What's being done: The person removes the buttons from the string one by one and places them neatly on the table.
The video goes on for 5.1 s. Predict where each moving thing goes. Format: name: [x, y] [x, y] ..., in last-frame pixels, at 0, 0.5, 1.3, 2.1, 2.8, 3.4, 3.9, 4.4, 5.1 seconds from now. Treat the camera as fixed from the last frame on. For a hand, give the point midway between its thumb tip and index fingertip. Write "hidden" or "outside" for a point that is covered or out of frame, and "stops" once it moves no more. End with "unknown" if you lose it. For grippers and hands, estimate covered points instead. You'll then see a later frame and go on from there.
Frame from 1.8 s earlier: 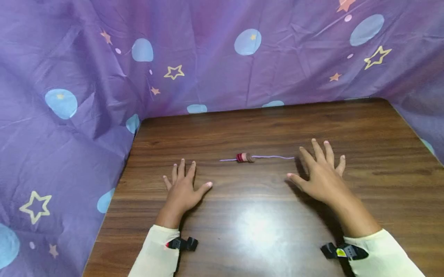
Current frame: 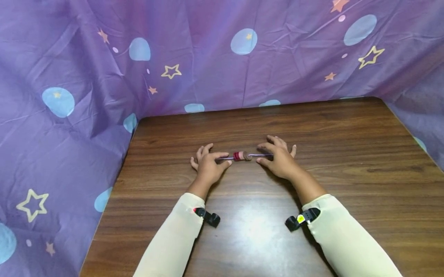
purple string with stacked buttons: [243, 156] [243, 156] [244, 156] [244, 157] [249, 154] [248, 155] [249, 155] [252, 156] [254, 155]
dark red button: [234, 156] [234, 156] [234, 156] [235, 158] [240, 155] [241, 155] [241, 155] [244, 157] [247, 155]
dark red button: [237, 156] [237, 156] [236, 156] [237, 158] [243, 155] [243, 155] [243, 155] [246, 157] [249, 155]
right hand: [263, 153] [259, 154] [260, 156] [260, 154] [264, 153] [263, 152] [253, 152] [250, 157] [251, 157]

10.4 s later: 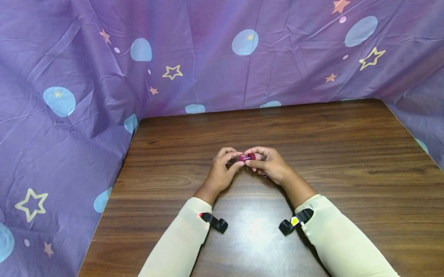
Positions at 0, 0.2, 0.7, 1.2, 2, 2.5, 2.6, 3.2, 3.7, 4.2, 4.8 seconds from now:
purple string with stacked buttons: [254, 157] [254, 156] [255, 155] [256, 155] [258, 154] [260, 154] [260, 154] [261, 153] [261, 152] [261, 151] [259, 148]
dark red button: [242, 158] [241, 157] [241, 157] [241, 157] [239, 156] [238, 155] [237, 155] [236, 153] [229, 152] stops
dark red button: [250, 156] [251, 156] [253, 155] [255, 154] [257, 154] [259, 153] [260, 153] [261, 152] [261, 151] [261, 150] [258, 145]
left hand: [248, 158] [248, 158] [248, 157] [247, 157] [247, 156] [246, 155] [245, 155] [242, 154] [236, 153] stops
right hand: [251, 158] [251, 158] [252, 157] [253, 158] [253, 156] [255, 155] [255, 154] [257, 153] [258, 152] [258, 152] [261, 146]

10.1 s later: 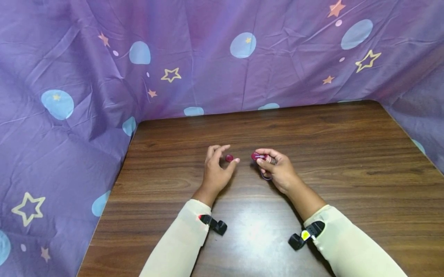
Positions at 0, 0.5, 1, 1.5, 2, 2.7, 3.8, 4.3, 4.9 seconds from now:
dark red button: [255, 156] [254, 157] [251, 158] [248, 162] stops
left hand: [241, 152] [246, 156] [249, 159] [253, 162] stops
right hand: [262, 156] [261, 156] [258, 157] [255, 161] [257, 163] [257, 163] [257, 164] [260, 161] [265, 159]

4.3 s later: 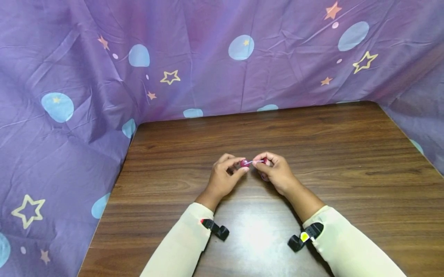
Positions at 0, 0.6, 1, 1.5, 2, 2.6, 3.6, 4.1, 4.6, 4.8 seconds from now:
purple string with stacked buttons: [263, 161] [266, 159] [268, 157] [270, 156] [271, 156] [269, 153] [275, 159] [275, 164] stops
right hand: [259, 162] [264, 160] [266, 158] [269, 156] [269, 155] [274, 151] [281, 153] [280, 159] stops

